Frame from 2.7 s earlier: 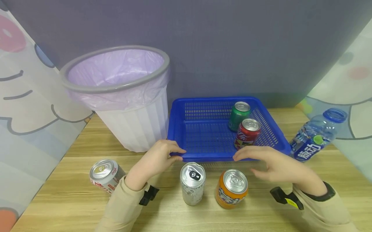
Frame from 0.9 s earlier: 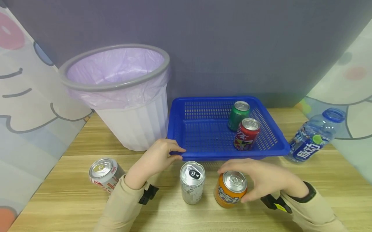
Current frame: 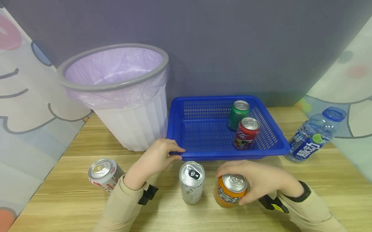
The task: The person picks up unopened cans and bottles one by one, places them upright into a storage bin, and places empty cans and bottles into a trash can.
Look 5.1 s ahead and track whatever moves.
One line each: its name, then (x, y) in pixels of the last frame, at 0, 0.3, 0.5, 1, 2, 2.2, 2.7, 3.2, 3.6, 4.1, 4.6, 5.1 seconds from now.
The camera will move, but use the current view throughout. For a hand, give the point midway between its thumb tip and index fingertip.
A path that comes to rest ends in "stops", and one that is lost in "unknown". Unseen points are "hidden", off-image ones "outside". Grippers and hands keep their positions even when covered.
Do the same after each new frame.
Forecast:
orange Fanta can: (231, 189) (231, 189) (231, 189) (230, 188) (232, 185) (232, 185) (235, 181) (231, 175) (232, 174) (234, 172) (234, 165) (234, 158)
right hand: (228, 195) (228, 196) (229, 196) (228, 196) (230, 191) (230, 191) (231, 187) (228, 180) (229, 179) (231, 176) (230, 168) (230, 160)

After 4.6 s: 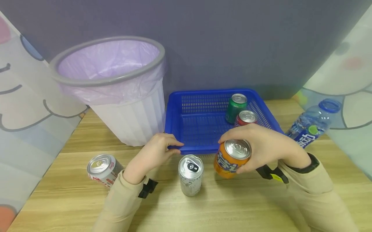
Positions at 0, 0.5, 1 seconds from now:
right hand: (229, 161) (228, 153) unknown

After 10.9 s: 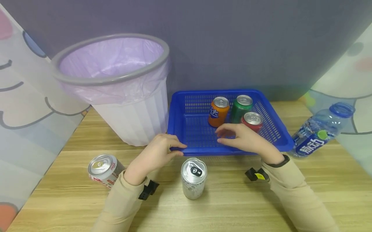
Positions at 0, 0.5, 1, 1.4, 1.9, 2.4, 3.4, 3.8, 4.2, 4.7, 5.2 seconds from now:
tall silver can with black tab: (194, 179) (194, 179) (194, 179) (194, 179) (194, 179) (194, 179) (190, 179) (188, 180) (186, 182) stops
right hand: (218, 139) (219, 138) (218, 141) (209, 154) (203, 165) (200, 175) (186, 179) (185, 179) (181, 186) (177, 187) (178, 187)

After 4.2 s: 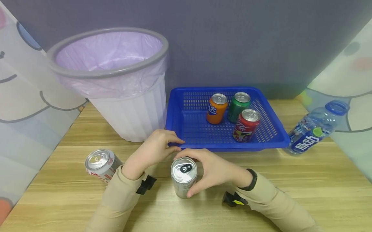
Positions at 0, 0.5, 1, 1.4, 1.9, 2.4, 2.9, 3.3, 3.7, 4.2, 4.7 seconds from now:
tall silver can with black tab: (184, 177) (183, 179) (185, 179) (188, 177) (196, 168) (203, 156) (213, 144) (221, 137) (225, 130) (227, 120) (228, 117)
right hand: (180, 181) (175, 183) (176, 183) (179, 181) (187, 169) (197, 153) (212, 137) (223, 127) (227, 119) (231, 111) (232, 108)

